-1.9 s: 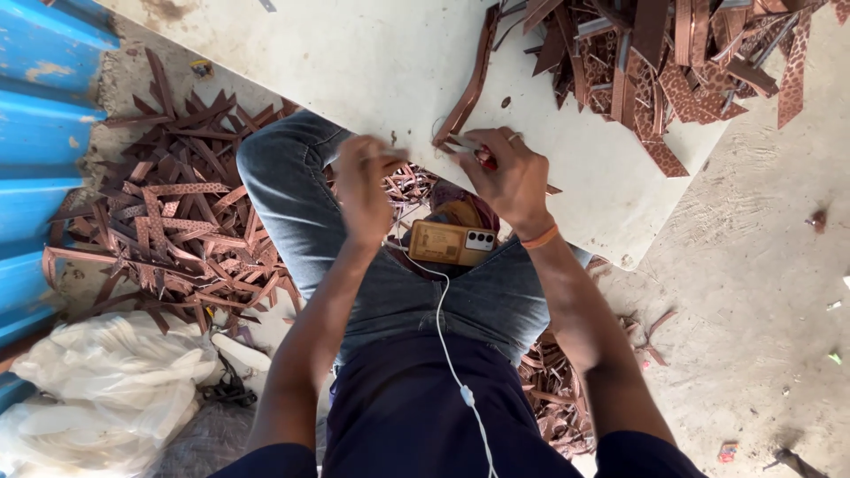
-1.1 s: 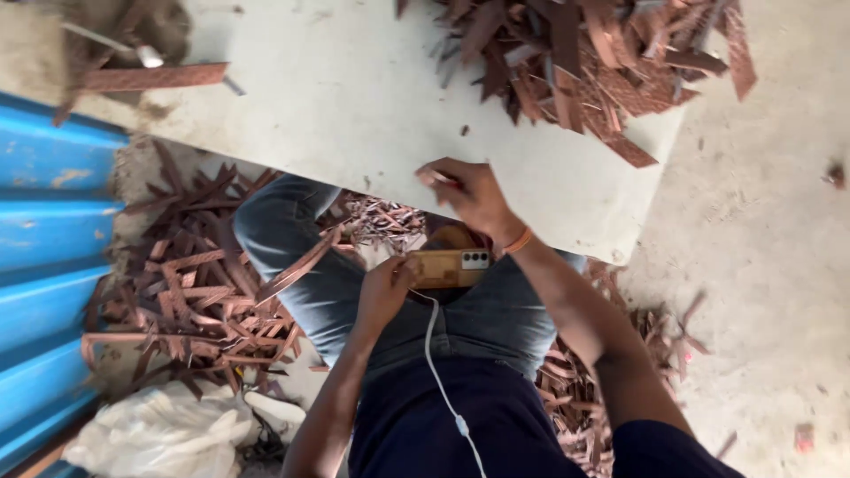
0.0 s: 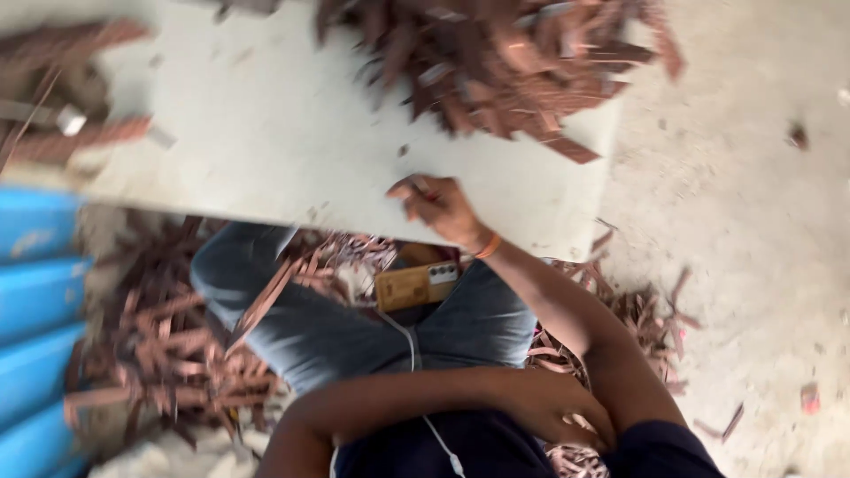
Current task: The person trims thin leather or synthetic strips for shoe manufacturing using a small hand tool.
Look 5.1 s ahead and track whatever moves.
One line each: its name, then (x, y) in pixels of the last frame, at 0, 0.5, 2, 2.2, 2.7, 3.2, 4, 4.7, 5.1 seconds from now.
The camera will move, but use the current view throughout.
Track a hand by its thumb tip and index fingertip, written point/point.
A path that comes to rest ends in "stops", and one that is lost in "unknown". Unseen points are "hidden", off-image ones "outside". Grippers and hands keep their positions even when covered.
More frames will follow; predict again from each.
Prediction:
red-handled thread snips: (420, 189) (424, 171) (409, 190) (409, 190) (399, 192) (399, 190) (384, 196) (399, 199) (411, 199)
right hand: (404, 191)/(392, 195) (412, 178)/(397, 179) (405, 200)/(387, 198) (407, 200)/(388, 196) (397, 202)/(383, 195) (400, 203)/(395, 197) (380, 210)/(372, 191) (397, 212)/(385, 200) (413, 210)/(398, 196)

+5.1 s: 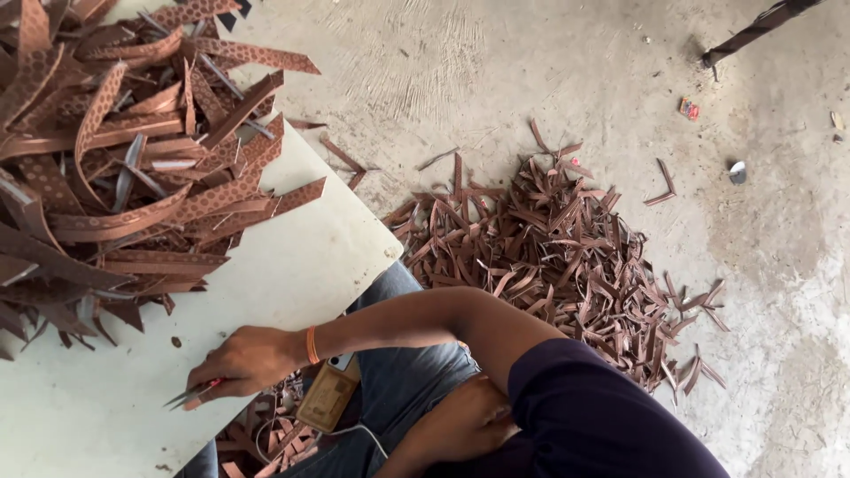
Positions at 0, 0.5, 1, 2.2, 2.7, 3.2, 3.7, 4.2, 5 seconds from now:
red-handled thread snips: (197, 390) (206, 361) (215, 332) (233, 287) (232, 294) (231, 300) (264, 246) (187, 347) (171, 376)
brown V-shaped leather strap: hidden hidden hidden hidden hidden hidden (168, 379) (145, 379) (137, 393)
left hand: (514, 428)/(515, 416) outside/(276, 467) outside (159, 381)/(144, 371) unknown
right hand: (201, 403)/(190, 396) (246, 347)/(223, 353) (198, 353)/(206, 352) (212, 306)/(210, 316) (213, 313)/(213, 322) (214, 315)/(214, 325) (243, 249)/(232, 265) (172, 357)/(150, 351) (179, 363)/(141, 389)

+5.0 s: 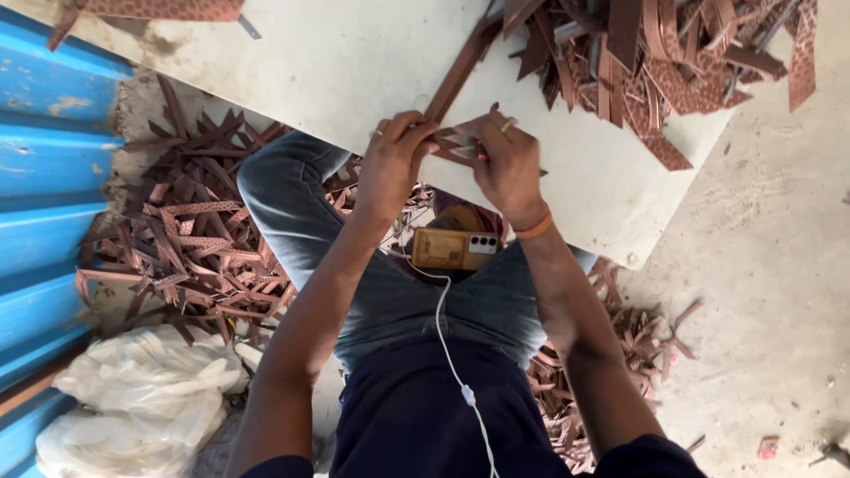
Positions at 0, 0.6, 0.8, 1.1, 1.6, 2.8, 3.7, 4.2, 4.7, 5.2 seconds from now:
red-handled thread snips: (473, 151) (472, 183) (490, 172) (485, 167) (474, 158) (475, 161) (476, 161) (478, 163) (491, 166) (478, 162)
brown V-shaped leather strap: (434, 119) (454, 142) (459, 142) (441, 126) (449, 137) (455, 141) (457, 145) (461, 148) stops
left hand: (437, 151)/(436, 130) (445, 166)/(447, 154) (446, 159)/(444, 155) (424, 154)/(436, 135) (441, 153)/(441, 148) (443, 158)/(445, 152) (445, 161)/(446, 155) (446, 168)/(447, 160) (460, 173)/(458, 153) (457, 165)/(451, 155)
right hand: (480, 151)/(462, 132) (464, 187)/(468, 164) (478, 174)/(484, 156) (467, 160)/(472, 138) (474, 160)/(479, 143) (474, 164)/(479, 150) (479, 166)/(483, 151) (481, 163)/(488, 160) (486, 168)/(495, 151) (480, 165)/(487, 157)

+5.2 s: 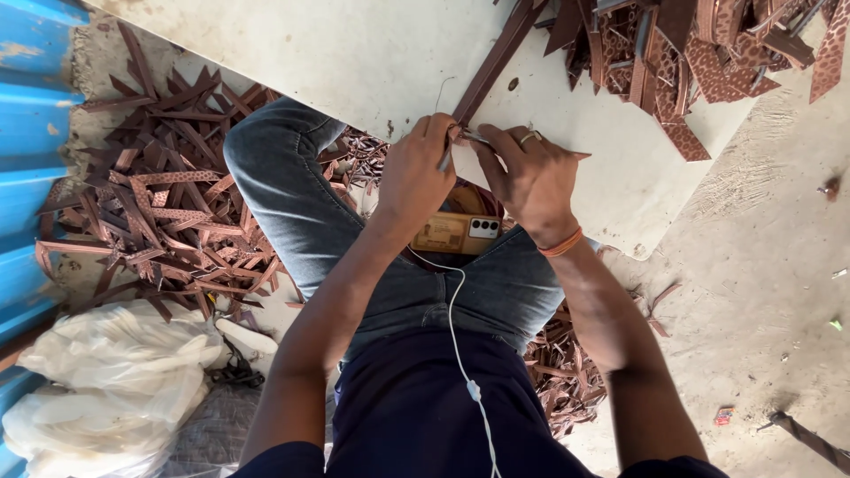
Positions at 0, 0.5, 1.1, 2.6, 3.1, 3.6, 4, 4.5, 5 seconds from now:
left hand: (453, 140)/(446, 129) (455, 146)/(451, 130) (446, 134)/(446, 133) (439, 143)/(441, 132) (437, 137)/(441, 130) (439, 139)/(441, 130) (430, 142)/(437, 135) (429, 139)/(432, 136) (419, 135)/(428, 137)

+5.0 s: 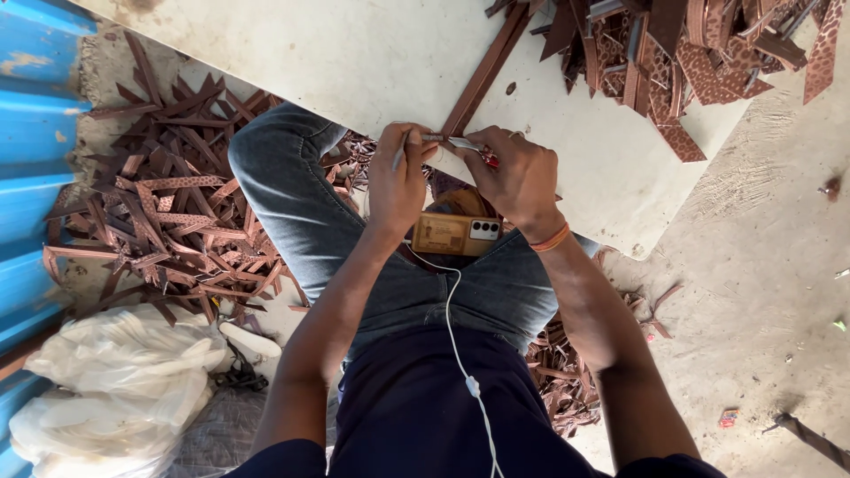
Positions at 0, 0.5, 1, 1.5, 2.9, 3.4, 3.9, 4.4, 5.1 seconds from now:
red-handled thread snips: (473, 147) (459, 140) (452, 142) (448, 141) hidden (604, 186) (605, 171) (606, 173) (572, 168)
brown V-shaped leather strap: (452, 129) (449, 124) (442, 122) (445, 121) (183, 228) stops
left hand: (416, 134)/(425, 136) (403, 138)/(416, 135) (399, 149)/(412, 142) (400, 146)/(413, 142) (383, 206)/(388, 199) outside unknown
right hand: (463, 147)/(473, 142) (451, 140)/(463, 139) (442, 143)/(456, 138) (443, 144)/(453, 136) (423, 218)/(408, 190) (592, 167)/(572, 164) (590, 155)/(569, 156) (593, 158)/(566, 158) (546, 149)/(541, 147)

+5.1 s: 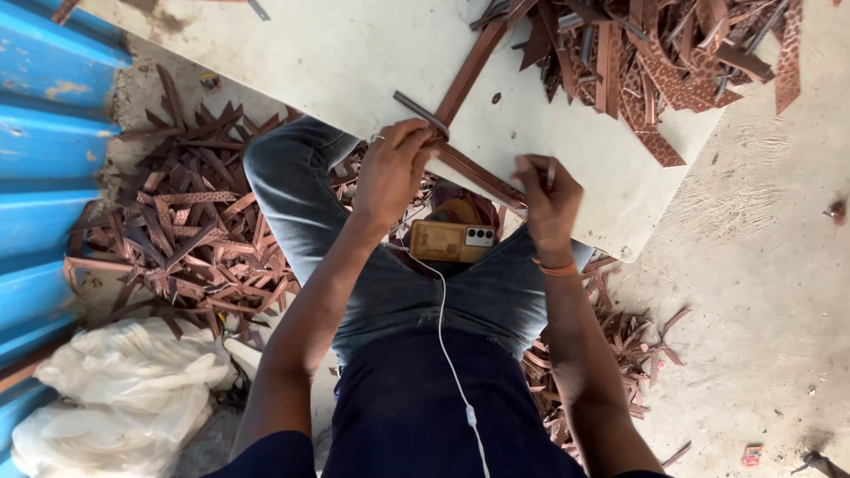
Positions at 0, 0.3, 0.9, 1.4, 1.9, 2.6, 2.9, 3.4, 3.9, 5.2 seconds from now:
red-handled thread snips: (550, 177) (455, 138) (462, 129) (471, 144) (488, 167) (459, 149) (459, 148) (465, 156) (462, 147) (453, 142)
left hand: (435, 153)/(429, 135) (431, 149)/(428, 135) (425, 144)/(421, 136) (430, 152)/(429, 137) (433, 142)/(437, 133) (438, 151)/(439, 130) (442, 159)/(440, 136) (433, 133)/(433, 136) (429, 138)/(433, 138) (415, 132)/(418, 137)
right hand: (522, 159)/(520, 158) (439, 130)/(453, 117) (450, 128)/(458, 121) (440, 139)/(441, 134) (465, 163)/(479, 144) (469, 160)/(468, 140) (463, 154)/(462, 141) (468, 159)/(465, 139) (468, 153)/(466, 141) (456, 146)/(459, 140)

